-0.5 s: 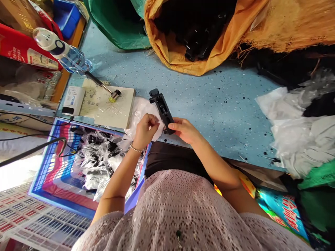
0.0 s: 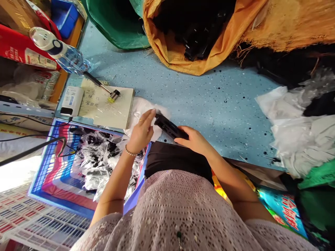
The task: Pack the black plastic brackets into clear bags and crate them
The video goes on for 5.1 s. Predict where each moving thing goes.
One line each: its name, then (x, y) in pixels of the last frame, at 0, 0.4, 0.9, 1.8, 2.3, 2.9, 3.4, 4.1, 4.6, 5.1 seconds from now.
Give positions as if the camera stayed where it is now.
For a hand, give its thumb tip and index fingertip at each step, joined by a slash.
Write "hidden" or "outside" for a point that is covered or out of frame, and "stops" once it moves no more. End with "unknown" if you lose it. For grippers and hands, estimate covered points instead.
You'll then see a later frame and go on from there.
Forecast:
black plastic bracket: (171, 127) (163, 126) (105, 147) hidden hidden hidden hidden hidden hidden hidden
black plastic bracket: hidden hidden hidden hidden hidden hidden (203, 107) (199, 129) (205, 129) (205, 129)
black plastic bracket: hidden hidden hidden hidden hidden hidden (225, 61) (221, 57) (203, 114) hidden
clear plastic bag: (155, 120) (161, 123) (112, 152) hidden hidden hidden hidden hidden hidden hidden
left hand: (152, 128)/(159, 111) (170, 148)/(176, 132) (109, 151)/(110, 148) (181, 36)/(178, 18) unknown
right hand: (176, 139)/(174, 129) (167, 147)/(164, 134) (172, 136)/(169, 134) (211, 38)/(211, 25) (198, 23)/outside (202, 58)/(203, 47) (210, 88)/(205, 97) (213, 72)/(215, 72) (209, 102)/(206, 109) (192, 114)/(192, 118)

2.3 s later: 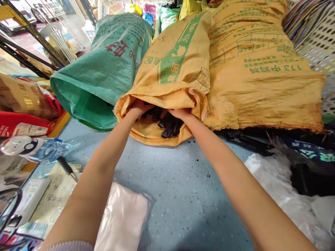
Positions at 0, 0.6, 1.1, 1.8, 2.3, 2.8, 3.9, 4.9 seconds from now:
black plastic bracket: hidden hidden (177, 222) (185, 225) outside stops
black plastic bracket: hidden hidden (188, 160) (187, 145) outside hidden outside outside
black plastic bracket: hidden hidden (173, 157) (173, 157) (173, 157) (173, 157) (165, 212) (177, 231)
black plastic bracket: hidden hidden hidden (175, 142) (175, 142) (175, 142) (175, 142) (155, 200)
right hand: (166, 109)/(169, 96) (173, 137)/(173, 127) (180, 192)/(181, 190) (185, 153)/(188, 147) (183, 213)/(185, 207) (169, 224)/(173, 217) (166, 246)/(174, 239) (174, 204)/(173, 202)

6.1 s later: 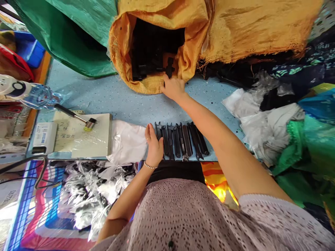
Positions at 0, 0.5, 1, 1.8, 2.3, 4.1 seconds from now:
black plastic bracket: (161, 138) (167, 148) (167, 148) hidden hidden hidden
black plastic bracket: (170, 68) (158, 136) (156, 141) (165, 139) (143, 140) (84, 185)
left hand: (162, 139)/(153, 124) (159, 125)/(164, 124) (151, 133)/(155, 133) (157, 142)/(152, 130) (133, 142)/(133, 144) (95, 180)/(91, 184)
right hand: (162, 83)/(166, 75) (164, 130)/(167, 124) (173, 152)/(174, 154) (168, 153)/(167, 141) (154, 148)/(150, 145) (173, 127)/(177, 123)

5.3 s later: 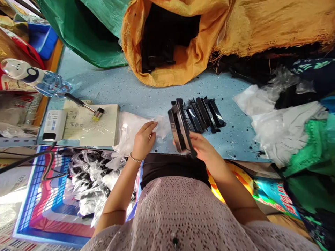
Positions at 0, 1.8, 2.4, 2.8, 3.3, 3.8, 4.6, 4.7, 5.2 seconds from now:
black plastic bracket: (202, 114) (202, 114) (202, 114) (202, 114) (202, 114) (198, 117) (165, 120) (146, 124) (152, 141)
black plastic bracket: (192, 117) (184, 122) (159, 124) (161, 130) (136, 136) (89, 168) hidden hidden hidden
clear plastic bag: hidden hidden (138, 133) (137, 133) (136, 136) (94, 170) hidden hidden hidden
left hand: (153, 132)/(158, 124) (112, 159)/(116, 160) (139, 133)/(134, 132) (129, 137)/(134, 125) (146, 172)/(154, 160) (103, 159)/(93, 165) (141, 132)/(135, 133) (141, 133)/(134, 134) (138, 142)/(143, 127)
right hand: (183, 141)/(177, 140) (192, 130)/(192, 121) (164, 134)/(158, 132) (165, 141)/(161, 140) (151, 157)/(147, 153) (202, 111)/(193, 102) (174, 134)/(171, 130) (160, 136)/(156, 134) (164, 149)/(161, 132)

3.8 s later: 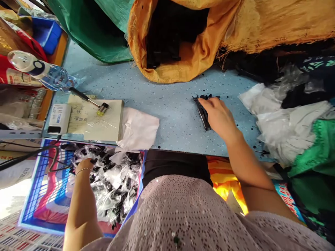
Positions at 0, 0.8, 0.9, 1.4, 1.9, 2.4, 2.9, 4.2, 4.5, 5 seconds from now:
black plastic bracket: (218, 111) (218, 111) (218, 111) (218, 111) (218, 111) (218, 111) (219, 113) (161, 140) (152, 129) (98, 175)
black plastic bracket: (204, 113) (177, 114) (160, 117) (161, 134) (160, 125) (116, 176) (108, 163) hidden hidden hidden
clear plastic bag: hidden (144, 129) (142, 128) (143, 129) (157, 125) (126, 168) (112, 164) hidden hidden hidden
clear plastic bag: hidden hidden hidden hidden hidden hidden hidden (144, 129) (148, 129) (111, 172)
left hand: (106, 153)/(97, 159) (145, 128)/(139, 128) (145, 129)/(138, 129) (142, 137)/(148, 122) (159, 146)/(168, 138) (110, 179)/(113, 166) (114, 164)/(109, 169) (144, 137)/(147, 120) (160, 153)/(168, 140) (103, 177)/(107, 171)
right hand: (207, 109)/(199, 99) (178, 130)/(176, 127) (165, 132)/(160, 130) (167, 145)/(165, 128) (165, 146)/(166, 127) (174, 156)/(162, 143) (225, 121)/(225, 118) (168, 147)/(164, 149) (162, 140)/(164, 129) (160, 144)/(159, 143)

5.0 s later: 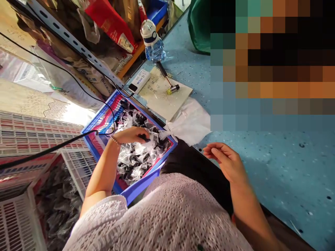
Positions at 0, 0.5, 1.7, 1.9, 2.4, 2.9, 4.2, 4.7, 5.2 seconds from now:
black plastic bracket: hidden hidden hidden (306, 108) (298, 138) (283, 156) (303, 195) (301, 183) (293, 188)
black plastic bracket: hidden hidden hidden (282, 105) (317, 109) (317, 109) (280, 151) (273, 164) (272, 172)
bunch of black plastic brackets: hidden hidden (275, 80) (275, 93) (279, 93) (279, 93) (279, 93) (279, 93) hidden
clear plastic bag: (150, 141) (150, 129) hidden hidden hidden hidden hidden hidden hidden
left hand: (145, 141)/(148, 138) (150, 126)/(149, 126) (271, 83)/(267, 63) (273, 97)/(268, 75) (311, 153)/(289, 135) (301, 155)/(284, 156) (277, 144)/(281, 134) (278, 163)/(269, 143) (264, 150)/(262, 145)
right hand: (211, 148)/(208, 146) (218, 149)/(215, 147) unknown

